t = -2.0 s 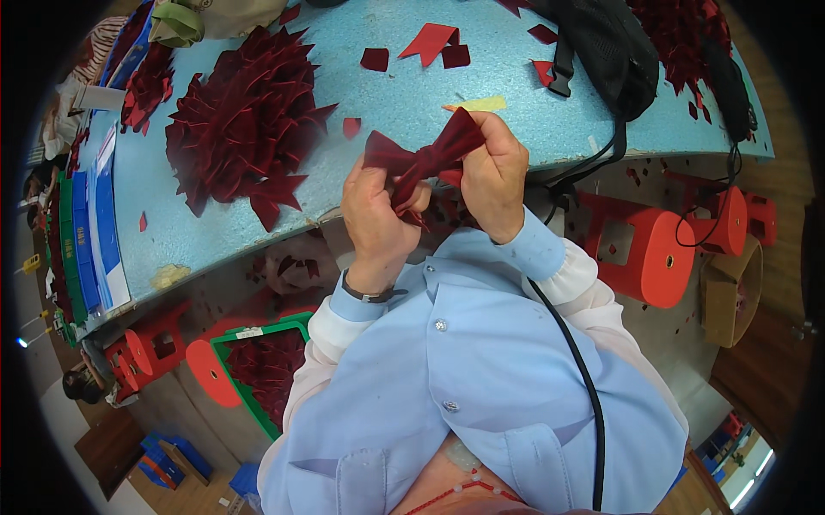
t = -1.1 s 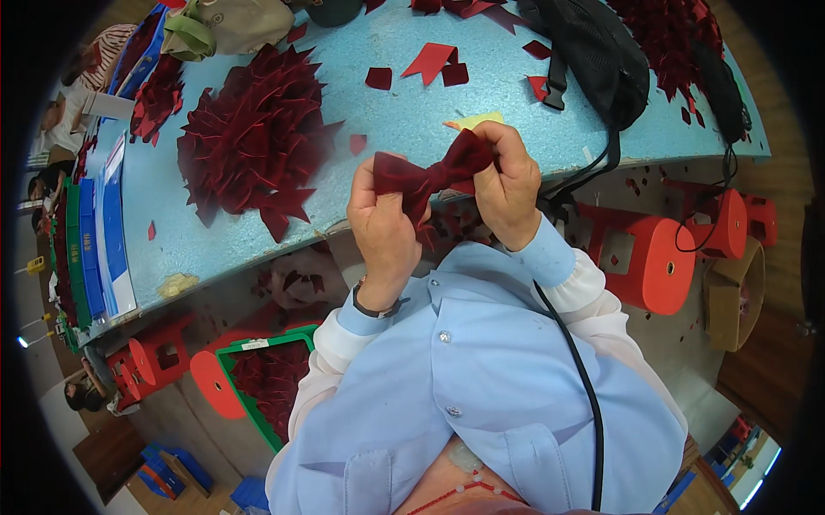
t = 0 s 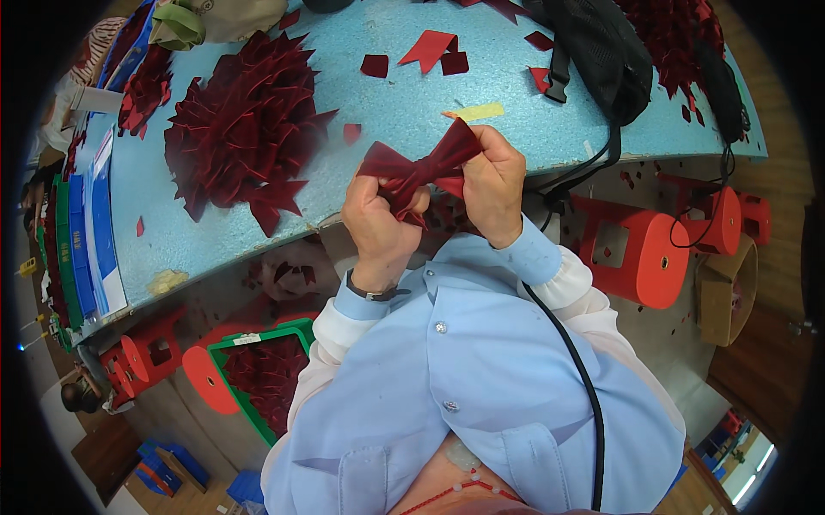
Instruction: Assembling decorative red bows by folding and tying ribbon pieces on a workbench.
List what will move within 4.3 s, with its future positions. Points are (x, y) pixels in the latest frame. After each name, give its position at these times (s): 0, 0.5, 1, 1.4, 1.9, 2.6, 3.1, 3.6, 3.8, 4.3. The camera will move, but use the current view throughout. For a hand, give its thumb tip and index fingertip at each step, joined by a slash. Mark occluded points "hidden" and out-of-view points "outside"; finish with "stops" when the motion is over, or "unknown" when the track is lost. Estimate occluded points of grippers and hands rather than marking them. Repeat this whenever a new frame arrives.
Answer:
dark red velvet ribbon bow: (423, 170) (453, 171) (452, 217) (424, 189) (440, 200) (427, 180) (445, 175) (452, 185) (440, 173) (426, 180)
left hand: (382, 169)/(391, 178) (406, 206)/(408, 164) (453, 227)/(453, 221) (426, 204)/(425, 184) (448, 214)/(438, 181) (427, 200)/(426, 166) (437, 192)/(429, 167) (443, 196)/(432, 166) (424, 188)/(415, 161) (426, 169)/(437, 163)
right hand: (462, 146)/(445, 135) (480, 126)/(469, 127) (462, 169)/(454, 171) (487, 153)/(484, 150) (468, 201)/(467, 193) (471, 190)/(469, 194) (457, 176)/(458, 191) (460, 166)/(459, 182) (464, 167)/(458, 172) (460, 192)/(452, 184)

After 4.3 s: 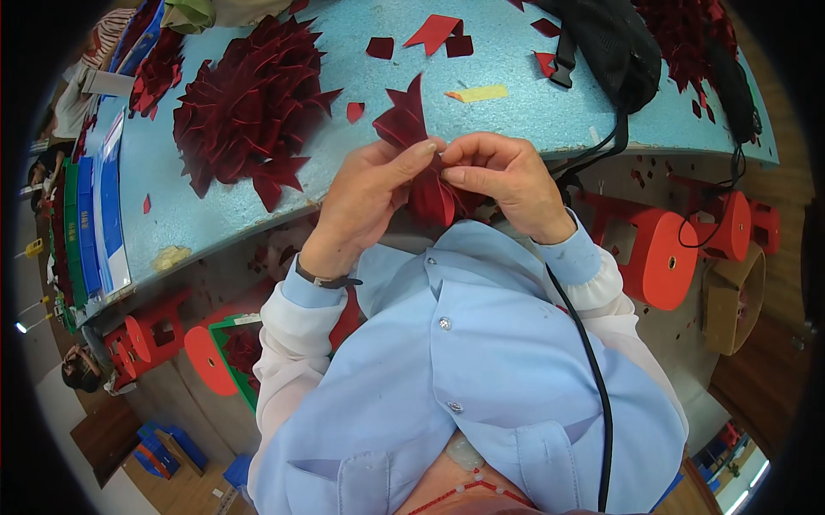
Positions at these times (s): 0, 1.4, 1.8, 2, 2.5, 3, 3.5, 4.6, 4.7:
dark red velvet ribbon bow: (423, 154) (417, 148) (412, 146) (411, 169) (442, 193) (434, 190) (431, 160) (430, 192) (427, 186)
left hand: (422, 143)/(435, 139) (438, 170)/(418, 126) (421, 167)/(422, 138) (409, 153)/(415, 137) (450, 198)/(456, 177) (437, 178)/(441, 176) (437, 171)/(432, 148) (435, 186)/(441, 173) (427, 178)/(432, 168)
right hand: (457, 167)/(449, 159) (455, 170)/(459, 169) (450, 180)/(457, 178) (452, 192)/(457, 179) (451, 153)/(448, 117) (461, 113)/(457, 121) (448, 147)/(443, 152) (449, 139)/(446, 139) (455, 122)/(452, 124)

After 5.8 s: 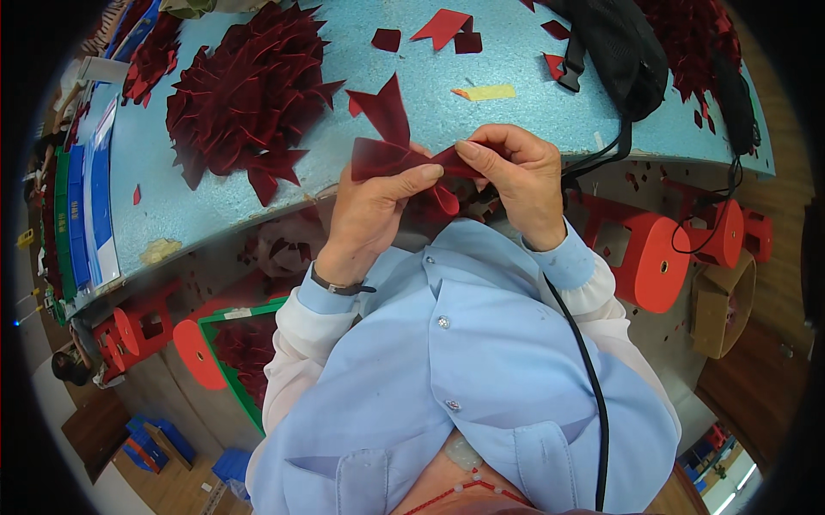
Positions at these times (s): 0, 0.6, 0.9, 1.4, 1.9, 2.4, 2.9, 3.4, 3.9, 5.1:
dark red velvet ribbon bow: (412, 160) (418, 128) (417, 138) (417, 137) (412, 138) (419, 141) (419, 143) (432, 147) (448, 139) (435, 143)
left hand: (429, 168)/(425, 149) (412, 128)/(405, 116) (409, 131)/(407, 121) (438, 146)/(426, 122) (424, 148)/(418, 126) (425, 156)/(423, 138) (425, 160)/(417, 138) (432, 163)/(423, 142) (443, 179)/(425, 137) (431, 173)/(392, 124)
right hand: (467, 146)/(466, 143) (457, 144)/(459, 137) (467, 144)/(463, 141) (461, 162)/(464, 160) (470, 169)/(466, 156) (461, 172)/(456, 164) (463, 178)/(457, 179) (463, 179)/(454, 166) (471, 161)/(458, 148) (453, 155)/(436, 158)

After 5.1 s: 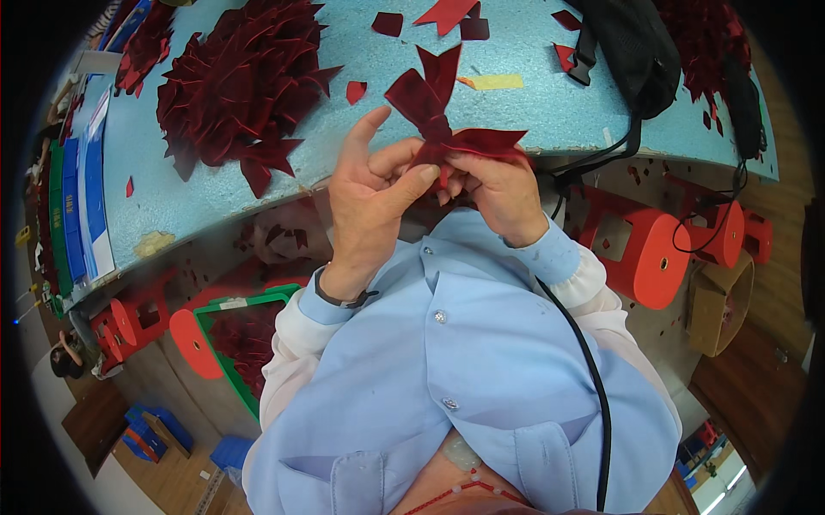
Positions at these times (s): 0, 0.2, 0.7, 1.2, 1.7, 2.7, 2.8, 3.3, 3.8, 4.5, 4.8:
dark red velvet ribbon bow: (437, 133) (437, 134) (427, 124) (419, 102) (420, 97) (423, 99) (422, 96) (426, 97) (419, 95) stops
left hand: (432, 166)/(391, 112) (427, 158)/(393, 114) (429, 155)/(381, 109) (411, 129)/(370, 94) (415, 118)/(431, 101) (406, 129)/(435, 103) (407, 133)/(434, 107) (363, 110)/(367, 84) (400, 80)/(377, 65) (366, 78)/(349, 56) (378, 102)/(370, 76)
right hand: (456, 146)/(438, 149) (451, 152)/(439, 151) (449, 150)/(443, 152) (444, 126)/(443, 131) (443, 113)/(452, 115) (444, 136)/(443, 122) (445, 135)/(446, 125) (474, 146)/(486, 141) (432, 116)/(428, 102) (437, 124)/(422, 110) (438, 120)/(428, 106)

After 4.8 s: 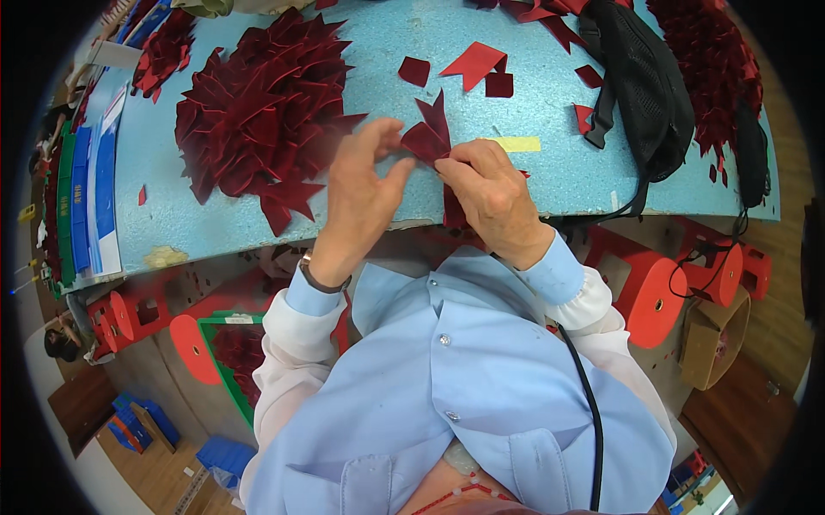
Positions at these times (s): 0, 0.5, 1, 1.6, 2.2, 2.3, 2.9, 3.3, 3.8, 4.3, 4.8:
dark red velvet ribbon bow: (436, 152) (435, 151) (438, 158) (449, 155) (454, 157) (453, 157) (450, 163) (450, 166) (456, 172) (453, 164) (458, 171)
left hand: (400, 155)/(394, 127) (421, 138)/(400, 117) (405, 139)/(400, 122) (451, 197)/(461, 165) (450, 194)/(466, 164) (451, 192)/(462, 161) (446, 188)/(457, 163) (438, 193)/(465, 166) (444, 182)/(462, 162) (454, 186)/(462, 178) (454, 193)/(460, 182)
right hand: (457, 179)/(449, 166) (456, 178)/(443, 165) (466, 170)/(460, 157) (442, 125)/(449, 116) (451, 100)/(461, 95) (467, 95)/(480, 89) (483, 191)/(472, 178) (497, 211)/(489, 191) (552, 183)/(547, 173) (482, 174)/(496, 182) (420, 111)/(432, 138)

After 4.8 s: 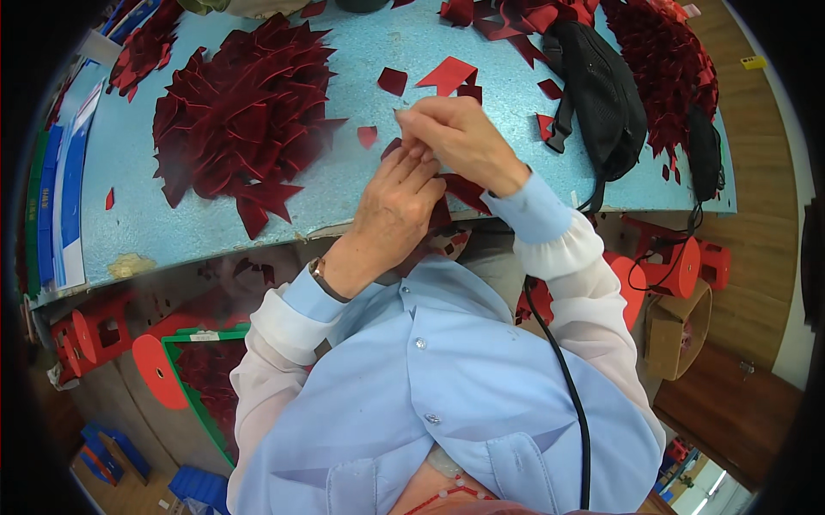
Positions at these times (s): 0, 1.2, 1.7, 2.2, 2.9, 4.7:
dark red velvet ribbon bow: (432, 174) (418, 166) (422, 181) (447, 236) (410, 198) (416, 208)
left hand: (428, 195)/(433, 184) (408, 200)/(394, 183) (418, 186)/(424, 177) (451, 236)/(451, 231) (408, 182)/(409, 178) (405, 203)/(409, 204)
right hand: (402, 115)/(410, 142) (439, 183)/(439, 173) (447, 214)/(460, 203) (448, 208)/(449, 204) (429, 223)/(426, 220) (441, 181)/(436, 173)

